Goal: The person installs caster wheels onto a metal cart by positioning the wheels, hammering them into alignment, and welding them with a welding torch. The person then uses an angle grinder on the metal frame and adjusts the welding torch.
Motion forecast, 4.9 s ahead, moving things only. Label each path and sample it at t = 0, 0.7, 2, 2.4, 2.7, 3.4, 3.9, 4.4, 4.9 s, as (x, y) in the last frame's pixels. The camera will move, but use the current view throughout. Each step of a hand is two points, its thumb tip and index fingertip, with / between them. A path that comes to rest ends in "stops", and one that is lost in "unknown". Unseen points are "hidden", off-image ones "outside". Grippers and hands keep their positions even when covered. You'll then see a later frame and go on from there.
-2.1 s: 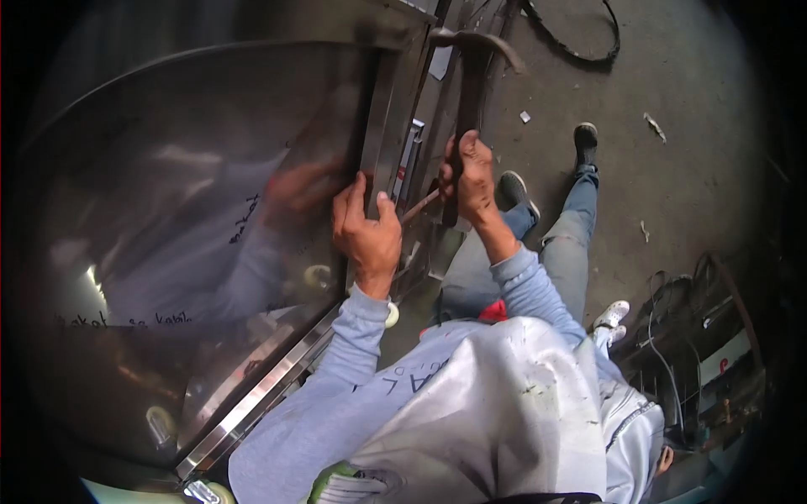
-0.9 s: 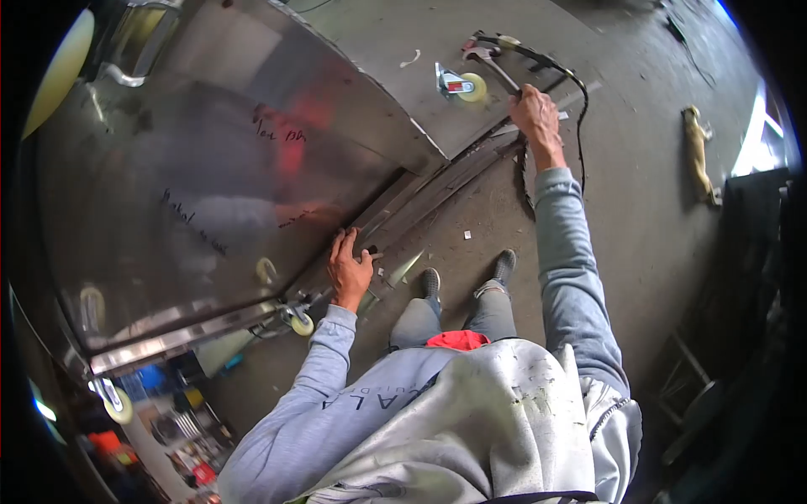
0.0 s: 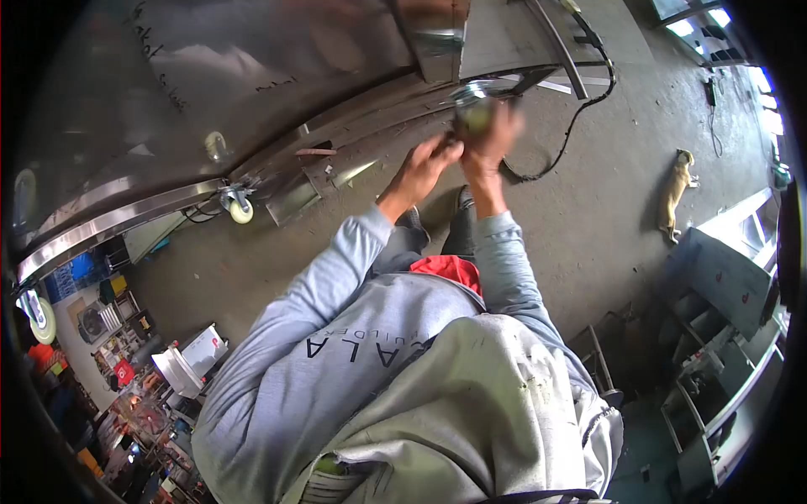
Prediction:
swivel caster with cream wheel: (474, 111) (451, 105) (447, 101) (456, 98) (452, 92) (461, 95) (459, 94) (456, 92) (459, 86)
TIG welding torch with pink nozzle: (575, 14) (575, 14) (575, 14) (575, 14) (575, 14) (575, 14) (581, 10) (641, 141) (536, 191)
left hand: (459, 146)/(463, 144) (436, 99)/(441, 92) (419, 84)/(426, 81) (424, 84)/(435, 81) (420, 86)/(436, 80) (431, 80)/(442, 86) (432, 77)/(435, 92) (439, 76)/(434, 86) (447, 78)/(443, 78)
right hand: (463, 117)/(489, 101) (456, 124)/(474, 92) (481, 116)/(473, 114) (478, 91)/(473, 81) (458, 103)/(458, 80) (592, 38)/(610, 30) (590, 31)/(596, 27) (628, 165)/(621, 146) (549, 194)/(580, 167)

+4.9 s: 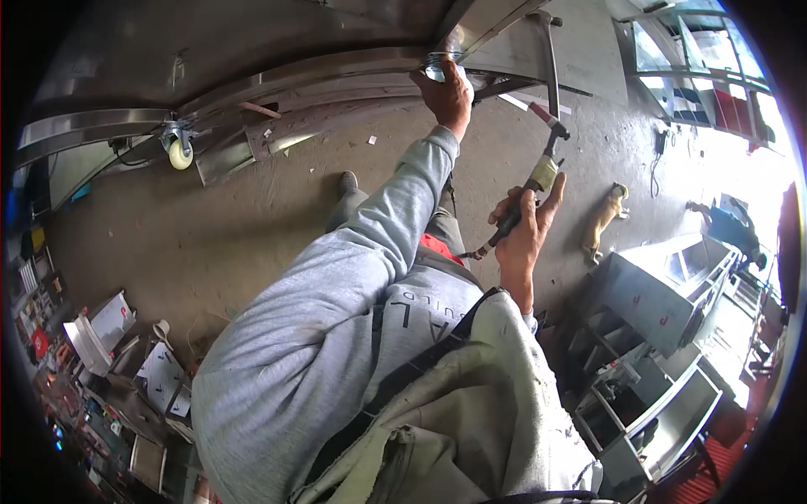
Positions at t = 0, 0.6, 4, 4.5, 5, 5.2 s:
TIG welding torch with pink nozzle: (538, 183) (503, 139) (416, 96) (412, 90) (461, 123) (460, 122)
right hand: (530, 191)/(557, 174) (499, 148)/(514, 131) (431, 104)/(476, 110) (425, 101)/(472, 103) (471, 131)/(505, 128) (465, 131)/(505, 131)

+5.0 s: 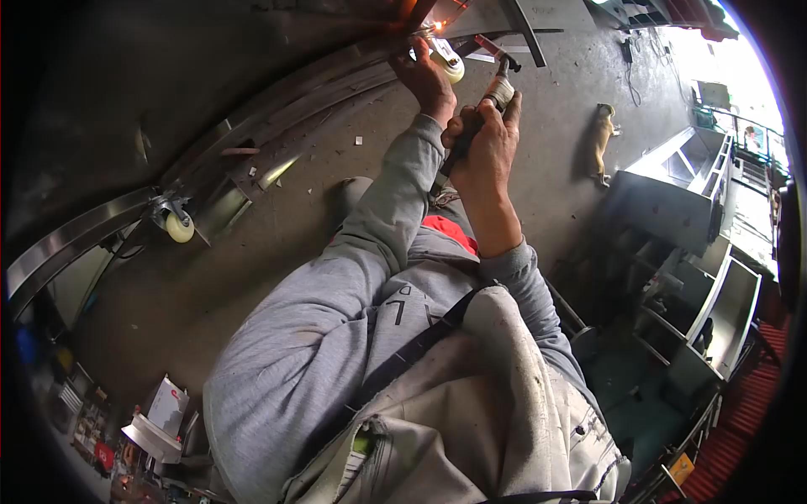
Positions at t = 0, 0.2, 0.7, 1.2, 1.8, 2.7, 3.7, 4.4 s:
swivel caster with cream wheel: hidden (444, 57) (442, 58) (427, 53) (427, 64) (421, 56) (435, 55) (421, 56)
TIG welding torch with pink nozzle: (496, 98) (486, 96) (500, 101) (518, 131) (480, 120) (459, 101) (463, 90) (468, 87)
right hand: (482, 102)/(509, 88) (476, 103)/(509, 91) (488, 108)/(520, 95) (507, 135)/(527, 126) (474, 132)/(488, 108) (465, 107)/(458, 95) (465, 87)/(457, 81) (470, 86)/(462, 80)

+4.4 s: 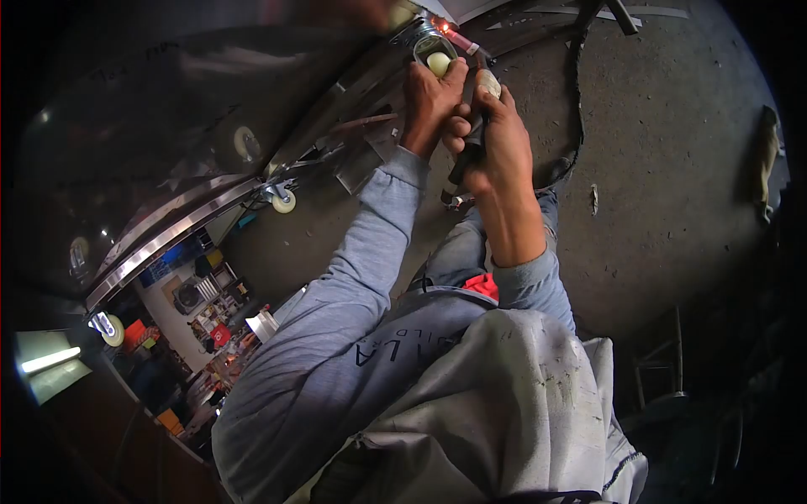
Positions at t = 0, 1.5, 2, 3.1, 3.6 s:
swivel caster with cream wheel: (434, 53) (426, 68) (426, 68) (467, 37) (442, 54)
TIG welding torch with pink nozzle: (485, 88) (430, 178) (399, 140) (523, 201) (544, 193)
left hand: (463, 64)/(454, 83) (397, 170)/(398, 160) (342, 179)/(342, 166) (459, 32)/(471, 37) (457, 89)/(418, 63)
right hand: (482, 88)/(480, 78) (429, 186)/(433, 172) (414, 142)/(403, 158) (523, 197)/(518, 204) (534, 195)/(537, 196)

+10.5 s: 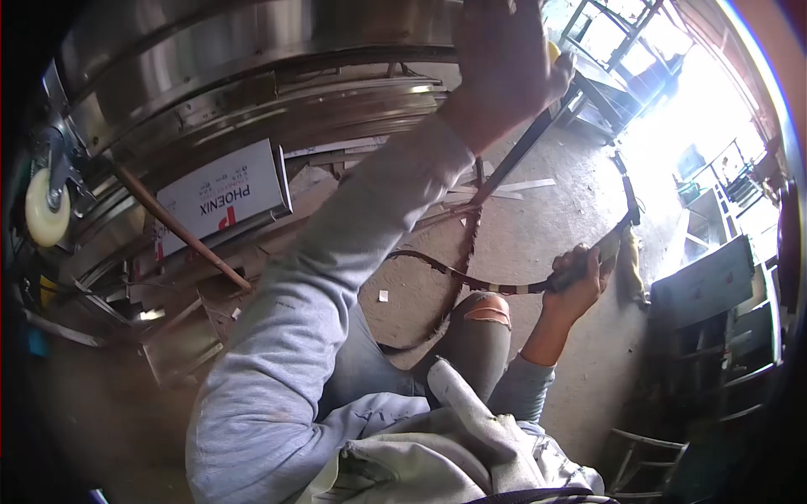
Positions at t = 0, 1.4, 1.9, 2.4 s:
TIG welding torch with pink nozzle: (607, 249) (526, 140) (517, 135) hidden
left hand: (555, 42)/outside (550, 55)/(557, 55) (566, 69)/(563, 67) unknown
right hand: (597, 248)/(603, 242) (513, 148)/(546, 131) (505, 141)/(537, 127) unknown

